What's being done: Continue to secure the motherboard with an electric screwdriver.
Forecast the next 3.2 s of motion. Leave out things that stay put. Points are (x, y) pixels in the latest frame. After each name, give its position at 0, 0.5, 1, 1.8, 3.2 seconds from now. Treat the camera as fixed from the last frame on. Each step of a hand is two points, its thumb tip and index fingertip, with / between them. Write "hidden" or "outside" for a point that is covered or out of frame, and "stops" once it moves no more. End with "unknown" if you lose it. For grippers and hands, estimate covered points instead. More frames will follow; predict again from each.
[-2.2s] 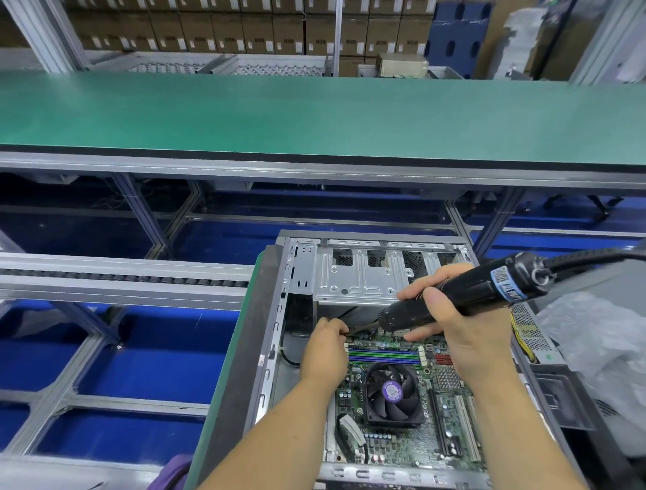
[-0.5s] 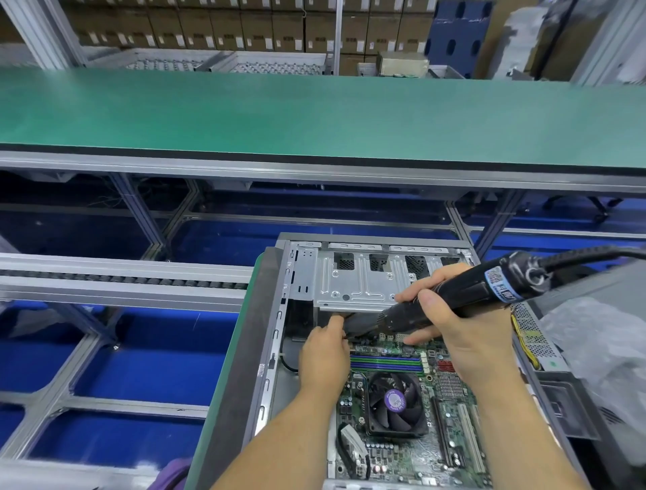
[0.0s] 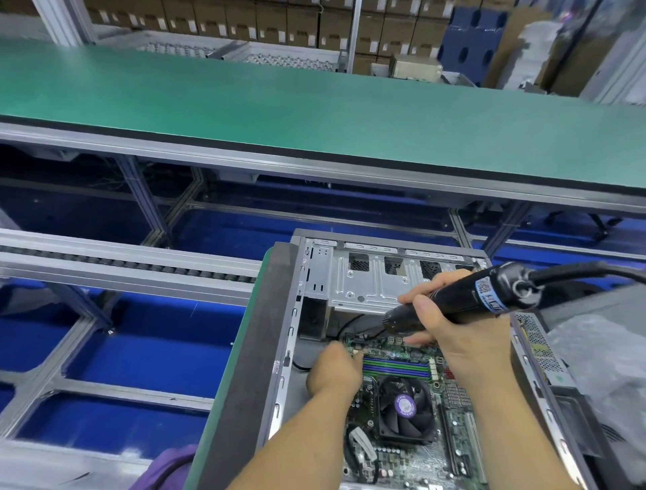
black corded electric screwdriver: (456, 301) (428, 298) (419, 295) (414, 303) (407, 303)
right hand: (410, 304)/(418, 298) (388, 302)/(397, 294) (382, 297)/(393, 289) (376, 311)/(387, 300) (367, 314)/(367, 308)

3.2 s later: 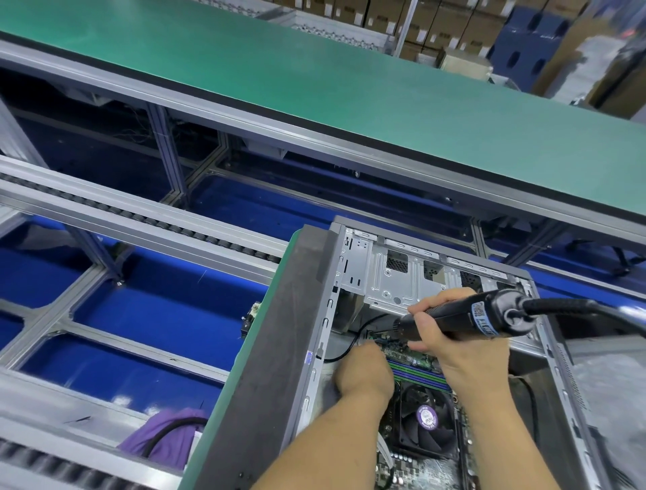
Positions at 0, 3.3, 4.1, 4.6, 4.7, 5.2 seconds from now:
black corded electric screwdriver: (460, 317) (547, 377) (578, 400) (574, 400) (563, 400) (564, 459)
left hand: (378, 359)/(370, 355) (394, 359)/(390, 367) (405, 338)/(393, 361) (475, 326)/(482, 346) (470, 327)/(464, 340) (561, 334)/(532, 343)
right hand: (412, 321)/(413, 314) (498, 344)/(503, 343) (531, 361)/(542, 365) outside/(587, 373) outside/(559, 394) outside

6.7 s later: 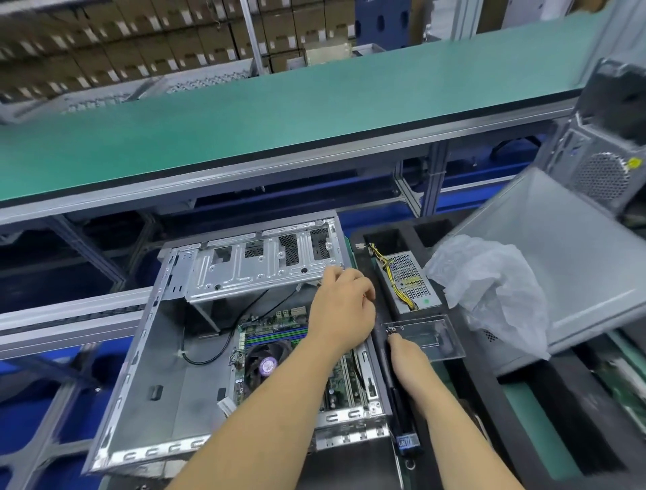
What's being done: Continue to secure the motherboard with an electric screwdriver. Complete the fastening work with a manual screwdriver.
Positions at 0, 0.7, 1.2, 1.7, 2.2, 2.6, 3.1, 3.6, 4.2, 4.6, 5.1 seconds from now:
black corded electric screwdriver: (389, 374) (387, 388) (387, 377) (387, 371) outside outside outside outside outside outside outside
left hand: (362, 299)/(371, 302) (358, 302)/(364, 305) (367, 297)/(366, 300) (364, 284)/(359, 260) (138, 437)/(142, 452) (70, 475)/outside outside outside (121, 478)/(121, 474) (70, 450)/(83, 446) (187, 299)/(188, 299)
right hand: (394, 339)/(392, 357) (391, 352)/(392, 365) (379, 330)/(367, 352) (359, 316)/(361, 332) outside outside outside/(184, 480) outside/(191, 480) outside/(191, 471) outside/(194, 458) (245, 346)/(248, 360)

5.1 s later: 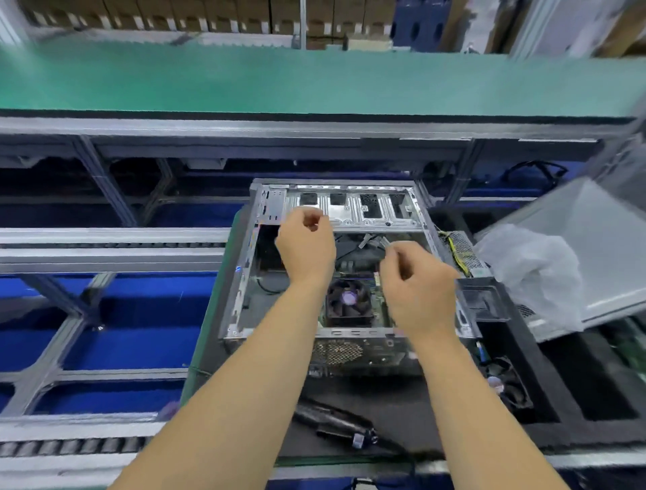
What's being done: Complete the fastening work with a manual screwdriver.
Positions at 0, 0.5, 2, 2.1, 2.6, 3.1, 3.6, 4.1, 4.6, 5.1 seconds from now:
orange and black manual screwdriver: hidden (426, 260) (444, 180) (441, 156) (385, 112) (385, 118) (379, 95) (348, 110) (326, 137) (318, 142)
left hand: (319, 218)/(327, 217) (396, 219)/(402, 220) (392, 215)/(394, 223) (384, 212)/(388, 213) (331, 264)/(337, 261) (325, 263)/(324, 252) (301, 268)/(306, 261) (311, 265)/(311, 259) (308, 267)/(308, 264) (310, 267)/(308, 268)
right hand: (392, 255)/(386, 269) (422, 280)/(424, 282) (439, 162)/(432, 156) (439, 133)/(433, 136) (390, 90)/(419, 42) (392, 101)/(436, 46) (389, 74)/(442, 20) (353, 96)/(386, 37) (327, 123)/(350, 69) (320, 130)/(340, 74)

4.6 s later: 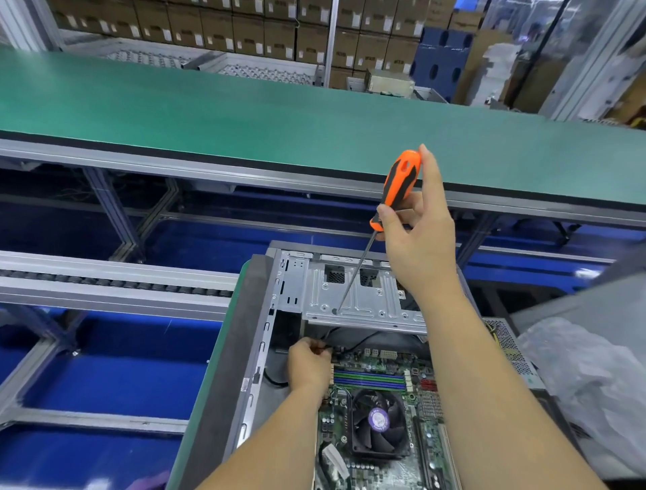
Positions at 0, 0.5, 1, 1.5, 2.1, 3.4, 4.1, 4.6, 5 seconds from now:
orange and black manual screwdriver: (378, 224) (368, 230) (360, 237) (354, 241) (356, 246) (350, 259) stops
left hand: (326, 352)/(327, 351) (328, 352)/(326, 355) (325, 351)/(325, 355) (326, 348)/(326, 352) (329, 363)/(327, 374) (329, 386)/(331, 380) (331, 385)/(332, 383) stops
right hand: (382, 207)/(422, 149) (372, 216)/(410, 156) (363, 223)/(392, 166) (356, 229)/(379, 164) (355, 234)/(383, 173) (347, 247)/(372, 194) (349, 252)/(360, 194) stops

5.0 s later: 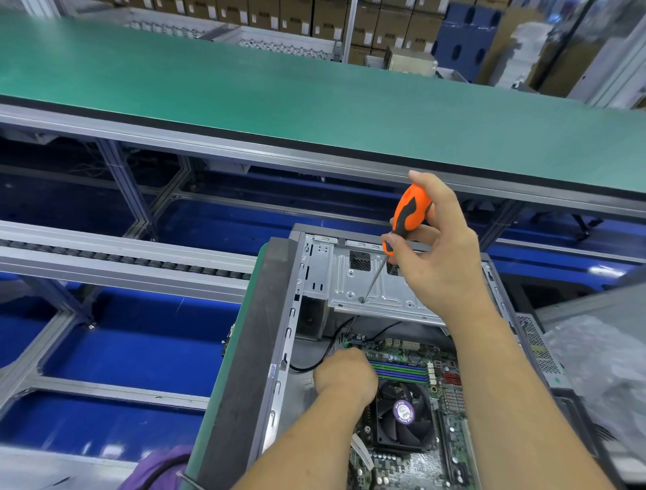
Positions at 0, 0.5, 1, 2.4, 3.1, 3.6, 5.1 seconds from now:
left hand: (351, 377)/(353, 374) (355, 371)/(354, 370) (373, 299)/(365, 287) (368, 294)/(360, 296) (368, 294)/(364, 295) (367, 293)/(364, 296) (345, 362)/(347, 369)
right hand: (386, 239)/(408, 177) (379, 241)/(400, 177) (375, 239)/(396, 172) (375, 238)/(392, 172) (380, 240)/(405, 171) stops

